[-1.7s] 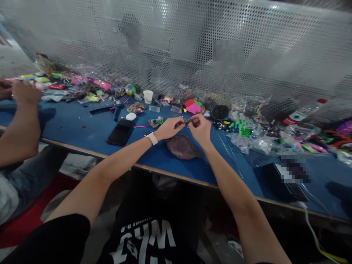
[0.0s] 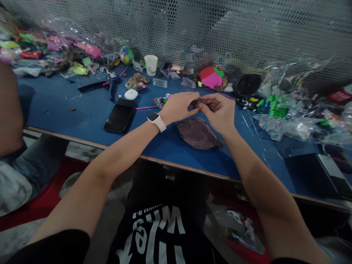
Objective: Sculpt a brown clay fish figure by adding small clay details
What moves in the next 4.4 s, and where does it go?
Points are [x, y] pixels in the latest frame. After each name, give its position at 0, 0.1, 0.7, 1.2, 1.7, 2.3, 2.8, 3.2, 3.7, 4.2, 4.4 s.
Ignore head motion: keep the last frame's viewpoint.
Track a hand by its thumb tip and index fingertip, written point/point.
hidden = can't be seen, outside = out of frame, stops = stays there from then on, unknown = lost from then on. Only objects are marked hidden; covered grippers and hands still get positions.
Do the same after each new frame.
small piece of brown clay: [199, 103] [200, 102] [201, 98] [201, 97] [207, 95] [199, 95] [204, 96] [207, 93] [198, 98] [203, 98] [205, 96]
left hand: [197, 108]/[194, 106] [198, 110]/[195, 105] [199, 103]/[196, 104] [196, 99]/[201, 99] [198, 99]/[199, 100] [194, 101]/[200, 93] [198, 103]/[205, 96] [200, 97]/[201, 99] [194, 102]/[199, 97] [198, 101]/[201, 102] [198, 100]/[197, 103]
right hand: [196, 104]/[199, 100] [197, 103]/[201, 99] [201, 102]/[204, 96] [203, 98]/[206, 96] [215, 91]/[219, 91] [202, 102]/[198, 96] [203, 99]/[208, 90] [215, 90]/[212, 93] [203, 100]/[204, 99] [202, 99]/[203, 100] [209, 95]/[211, 98]

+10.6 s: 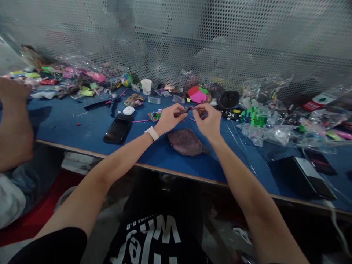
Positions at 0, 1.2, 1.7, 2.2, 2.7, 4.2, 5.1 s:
small piece of brown clay: [189, 109] [187, 113] [193, 111] [185, 112] [181, 111] [185, 111] [192, 108]
left hand: [186, 114]/[183, 113] [187, 115]/[187, 115] [190, 114]/[187, 114] [184, 112]/[187, 109] [187, 114]/[189, 107] [186, 116]/[187, 108] [181, 111]/[181, 109]
right hand: [193, 111]/[193, 110] [190, 112]/[188, 112] [199, 104]/[202, 106] [185, 118]/[182, 110] [188, 116]/[183, 110] [187, 116]/[186, 111] [204, 101]/[201, 107]

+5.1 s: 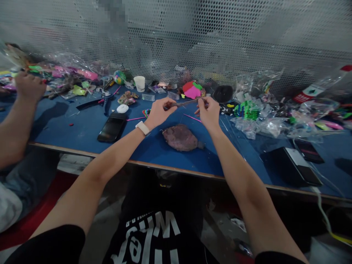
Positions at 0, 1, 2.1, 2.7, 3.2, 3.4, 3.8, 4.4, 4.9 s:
small piece of brown clay: [186, 103] [178, 101] [185, 106] [177, 107] [181, 108] [181, 107] [186, 106] [179, 107] [184, 105]
left hand: [175, 108]/[175, 106] [178, 106]/[181, 99] [182, 107]/[178, 107] [182, 113]/[180, 104] [183, 112]/[182, 107] [183, 110]/[181, 108] [177, 108]/[175, 108] [185, 111]/[182, 106] [182, 109]/[183, 105]
right hand: [197, 96]/[195, 102] [177, 117]/[177, 96] [191, 100]/[193, 102] [181, 112]/[178, 103] [181, 106]/[182, 105] [182, 106]/[183, 107] [194, 100]/[198, 101] [181, 107]/[180, 105] [187, 108]/[187, 100]

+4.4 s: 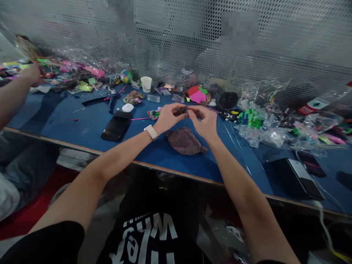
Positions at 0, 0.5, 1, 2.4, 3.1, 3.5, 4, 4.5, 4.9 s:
small piece of brown clay: [184, 110] [189, 109] [186, 111] [186, 111] [174, 106] [184, 113] [173, 110] [183, 111] [186, 112]
left hand: [191, 115]/[188, 109] [188, 113]/[188, 108] [188, 109]/[183, 111] [186, 111]/[186, 111] [177, 107]/[178, 108] [191, 114]/[189, 115] [182, 108]/[176, 116] [183, 102]/[186, 114] [187, 108]/[190, 108]
right hand: [187, 110]/[186, 109] [193, 112]/[193, 104] [190, 109]/[189, 109] [186, 111]/[186, 110] [200, 104]/[201, 106] [184, 112]/[189, 114] [190, 110]/[192, 112] [178, 114]/[181, 109] [180, 114]/[183, 115]

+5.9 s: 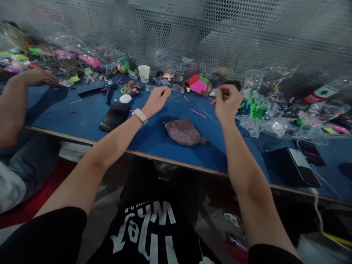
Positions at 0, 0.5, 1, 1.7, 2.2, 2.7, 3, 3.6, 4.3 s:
small piece of brown clay: [164, 92] [174, 106] [188, 105] [184, 105] [175, 106] [174, 105] [175, 104] [178, 102] hidden
left hand: [173, 88]/[169, 99] [177, 107]/[180, 107] [180, 106]/[187, 100] [184, 107]/[182, 111] [174, 106]/[181, 108] [175, 107]/[177, 109] [169, 107]/[178, 109] [175, 105]/[179, 102] [175, 101]/[185, 95]
right hand: [213, 89]/[214, 91] [205, 91]/[201, 100] [183, 106]/[184, 103] [184, 108]/[181, 106] [234, 86]/[227, 91] [211, 92]/[200, 87] [205, 90]/[202, 78] [194, 98]/[190, 94] [198, 96]/[191, 91]

